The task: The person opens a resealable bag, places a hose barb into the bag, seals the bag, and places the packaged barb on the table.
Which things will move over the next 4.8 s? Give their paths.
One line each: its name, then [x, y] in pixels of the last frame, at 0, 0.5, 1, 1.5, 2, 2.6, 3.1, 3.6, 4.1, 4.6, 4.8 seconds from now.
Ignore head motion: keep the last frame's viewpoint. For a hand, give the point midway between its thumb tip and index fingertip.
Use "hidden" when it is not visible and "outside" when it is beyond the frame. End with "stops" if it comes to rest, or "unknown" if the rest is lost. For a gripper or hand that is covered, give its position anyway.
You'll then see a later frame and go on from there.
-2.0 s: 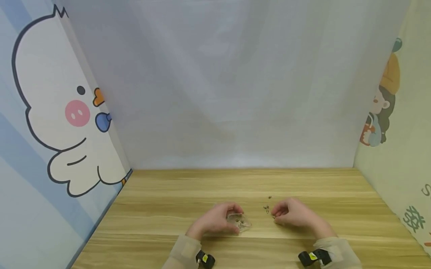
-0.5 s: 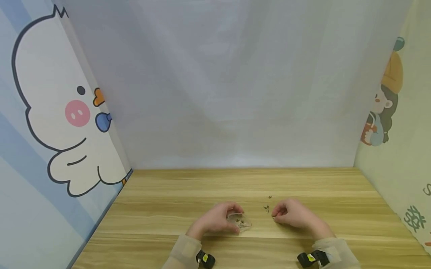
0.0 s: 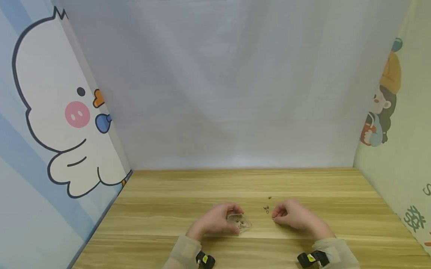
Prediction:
small metal hose barb: [273, 218] [273, 218] [272, 217] [268, 217] [264, 217] [258, 217] [251, 219] [245, 221] [240, 221] stops
right hand: [268, 215] [268, 215] [267, 214] [263, 214] [259, 214] [254, 214] [247, 216] [241, 218] stops

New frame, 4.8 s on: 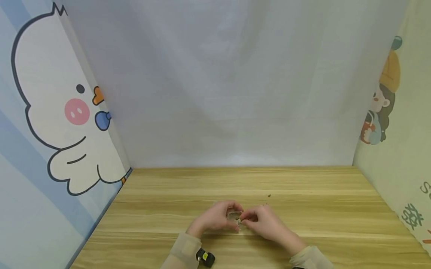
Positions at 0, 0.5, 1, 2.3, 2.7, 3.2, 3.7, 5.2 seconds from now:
right hand: [237, 216] [239, 215] [241, 212] [252, 203] [258, 203] [260, 206] stops

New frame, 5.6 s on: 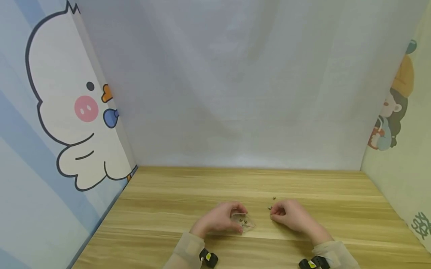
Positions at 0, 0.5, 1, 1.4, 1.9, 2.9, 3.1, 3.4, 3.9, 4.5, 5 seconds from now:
small metal hose barb: [271, 214] [269, 216] [265, 217] [261, 219] [255, 220] [246, 220] [245, 220] [245, 221] hidden hidden hidden
right hand: [265, 212] [264, 213] [260, 215] [257, 215] [251, 216] [243, 216] [242, 216] [242, 216] [243, 217] [253, 213] [262, 204]

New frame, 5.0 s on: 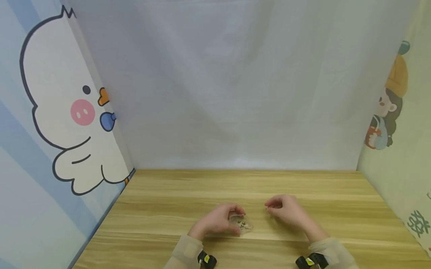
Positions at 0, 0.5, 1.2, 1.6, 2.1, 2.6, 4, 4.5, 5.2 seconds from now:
right hand: [260, 204] [268, 201] [268, 196] [266, 195] [265, 196] [265, 197] [266, 198] [266, 197] [263, 198]

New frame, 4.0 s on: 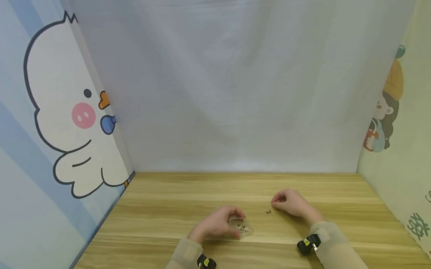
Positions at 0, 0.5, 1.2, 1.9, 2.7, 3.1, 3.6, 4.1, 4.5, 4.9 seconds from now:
small metal hose barb: [271, 203] [271, 203] [268, 202] [259, 214] [248, 223] [245, 225] [245, 224] hidden hidden hidden
right hand: [266, 200] [266, 199] [262, 200] [254, 210] [244, 219] [241, 219] [242, 220] [243, 220] [244, 219] [246, 217]

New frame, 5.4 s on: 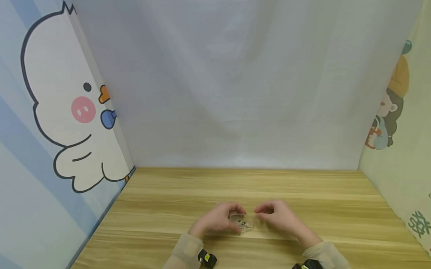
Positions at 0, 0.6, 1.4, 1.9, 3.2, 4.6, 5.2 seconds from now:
small metal hose barb: hidden hidden [270, 208] [270, 208] [275, 210] [263, 214] [255, 217]
right hand: [251, 209] [260, 202] [264, 203] [263, 205] [269, 206] [258, 210] [251, 215]

